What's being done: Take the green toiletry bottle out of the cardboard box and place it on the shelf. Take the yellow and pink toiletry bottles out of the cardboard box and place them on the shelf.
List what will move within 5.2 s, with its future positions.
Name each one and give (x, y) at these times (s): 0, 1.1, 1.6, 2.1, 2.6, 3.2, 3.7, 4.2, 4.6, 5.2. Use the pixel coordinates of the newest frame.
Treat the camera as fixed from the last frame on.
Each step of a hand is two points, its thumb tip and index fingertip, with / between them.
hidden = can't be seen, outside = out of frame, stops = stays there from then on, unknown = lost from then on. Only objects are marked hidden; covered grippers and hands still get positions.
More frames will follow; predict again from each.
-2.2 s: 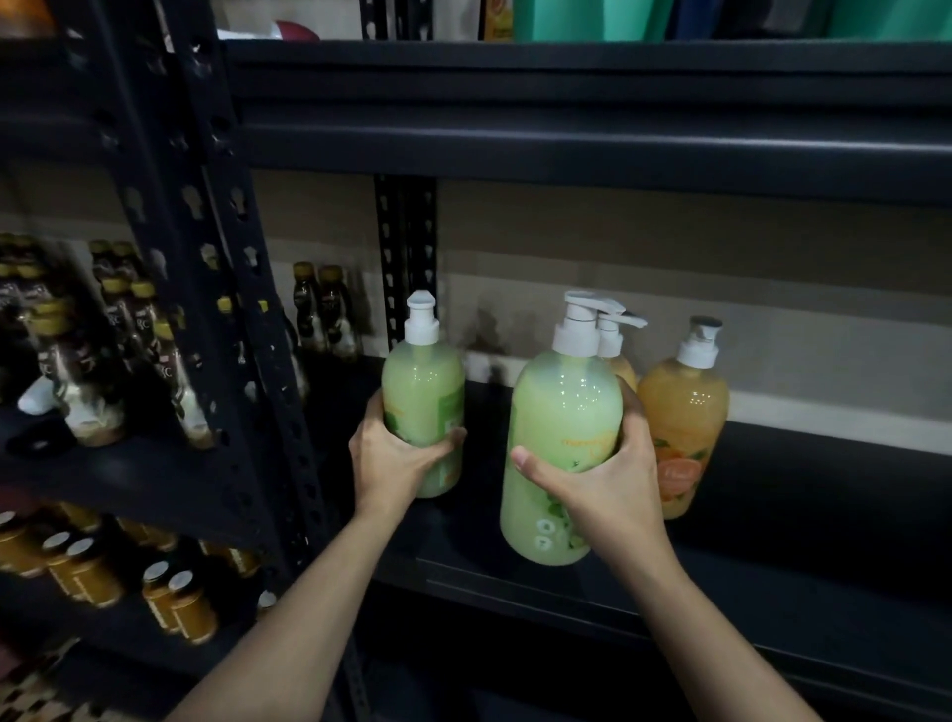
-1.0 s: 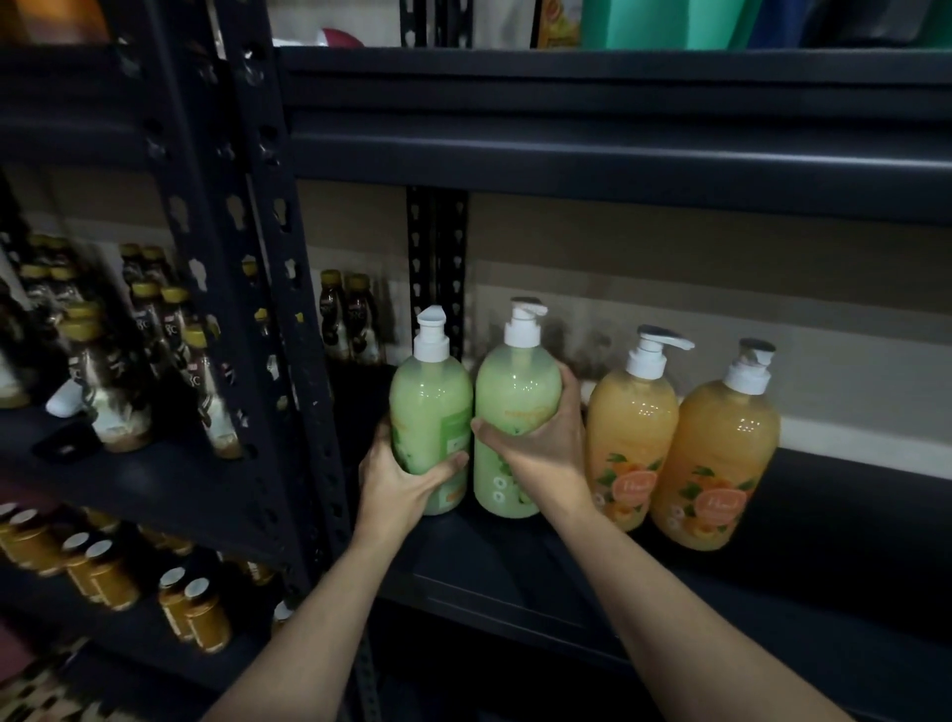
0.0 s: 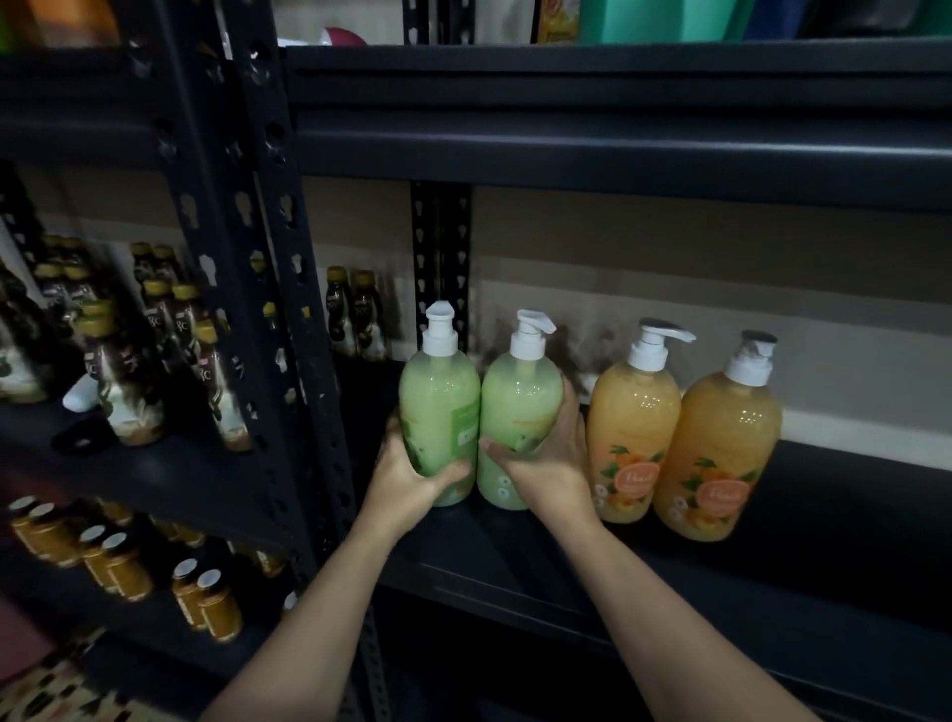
green pump bottle: (439, 414) (446, 409) (396, 406) stops
green pump bottle: (519, 420) (524, 412) (476, 406) stops
left hand: (476, 465)/(414, 410) (474, 448)/(401, 397) (663, 467)/(650, 431) outside unknown
right hand: (477, 444)/(551, 375) (509, 450)/(560, 398) (705, 510)/(733, 453) outside unknown

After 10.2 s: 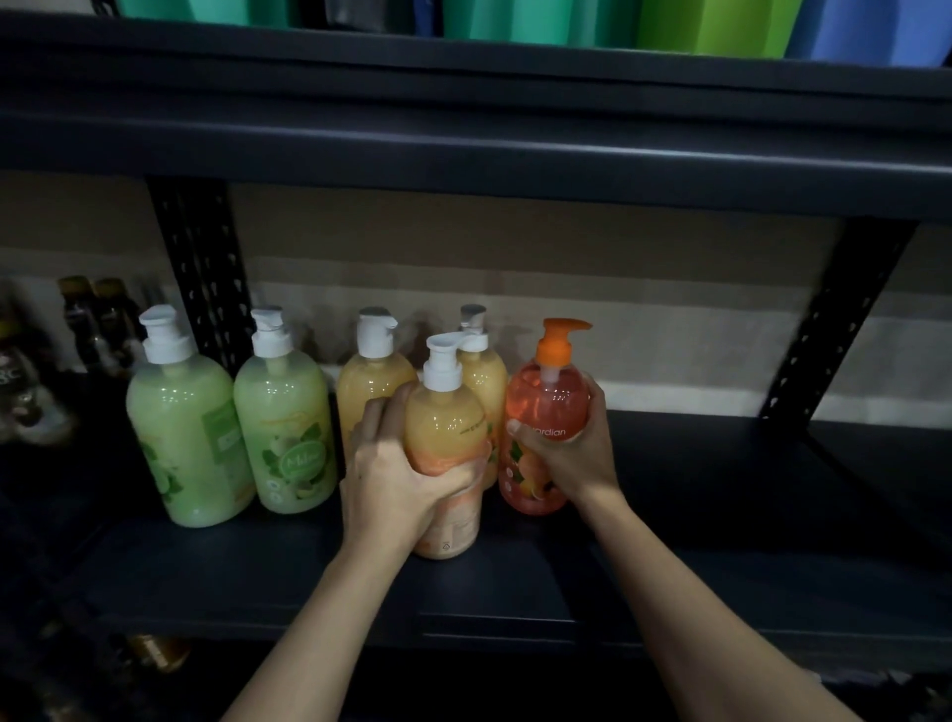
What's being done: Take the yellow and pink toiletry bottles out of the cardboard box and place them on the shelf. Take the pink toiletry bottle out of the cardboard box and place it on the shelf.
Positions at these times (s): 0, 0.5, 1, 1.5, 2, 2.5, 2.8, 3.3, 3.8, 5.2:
pink bottle with orange pump: (543, 429) (542, 430) (592, 398) stops
left hand: (487, 463)/(417, 379) (490, 465)/(417, 382) (496, 447)/(396, 377) (718, 511)/(696, 463) outside outside outside outside outside outside
right hand: (506, 430)/(565, 370) (506, 438)/(564, 373) (544, 450)/(614, 375) (751, 533)/(781, 458) outside outside outside outside outside outside

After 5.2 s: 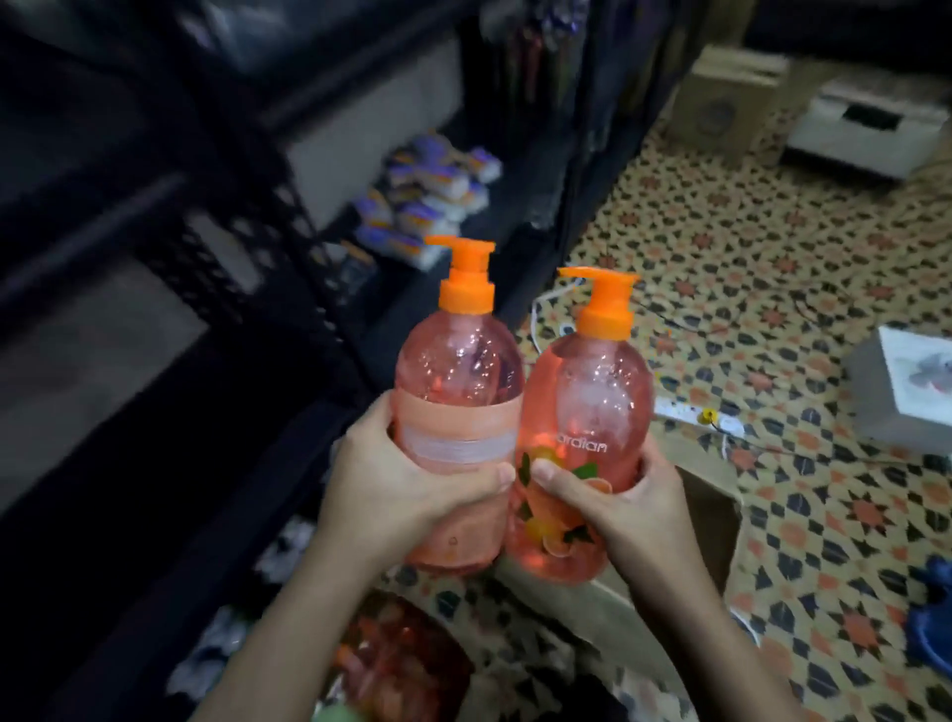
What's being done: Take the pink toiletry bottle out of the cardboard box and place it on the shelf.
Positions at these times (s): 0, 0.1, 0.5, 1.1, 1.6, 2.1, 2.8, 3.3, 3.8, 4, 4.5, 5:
pink bottle with orange pump: (455, 424) (371, 407) hidden hidden hidden hidden hidden hidden hidden hidden hidden hidden
pink bottle with orange pump: (580, 442) (514, 422) hidden hidden hidden hidden hidden hidden hidden hidden hidden hidden
left hand: (513, 488)/(457, 413) (420, 509)/(344, 392) unknown
right hand: (533, 482)/(574, 422) (451, 485)/(514, 376) unknown

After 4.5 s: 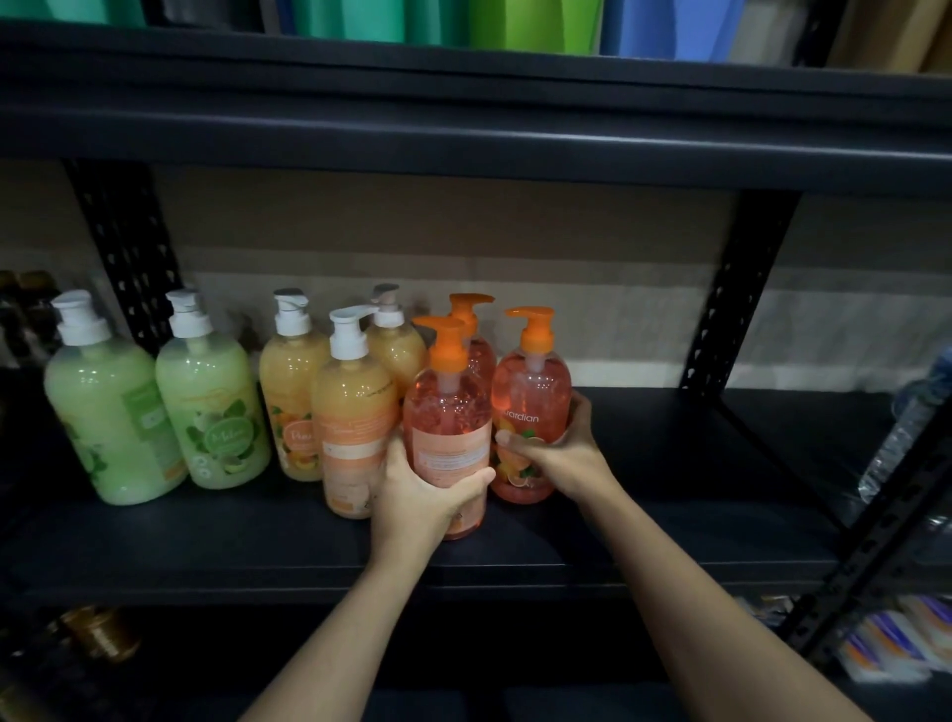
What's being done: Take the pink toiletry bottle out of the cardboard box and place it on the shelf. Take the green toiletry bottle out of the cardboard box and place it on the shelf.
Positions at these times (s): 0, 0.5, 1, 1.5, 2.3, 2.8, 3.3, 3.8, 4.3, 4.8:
pink bottle with orange pump: (446, 439) (447, 437) (448, 438) (447, 436) (447, 460) hidden hidden hidden hidden hidden
pink bottle with orange pump: (528, 415) (528, 416) (528, 416) (529, 416) (522, 460) hidden hidden hidden hidden hidden
left hand: (494, 473)/(424, 422) (496, 472)/(419, 419) (497, 474)/(421, 421) (498, 464)/(410, 432) (434, 703)/(435, 709) outside outside outside outside outside
right hand: (496, 436)/(554, 389) (495, 438)/(551, 393) (496, 438)/(552, 395) (500, 441)/(554, 392) (536, 713)/(533, 692) outside outside outside outside outside

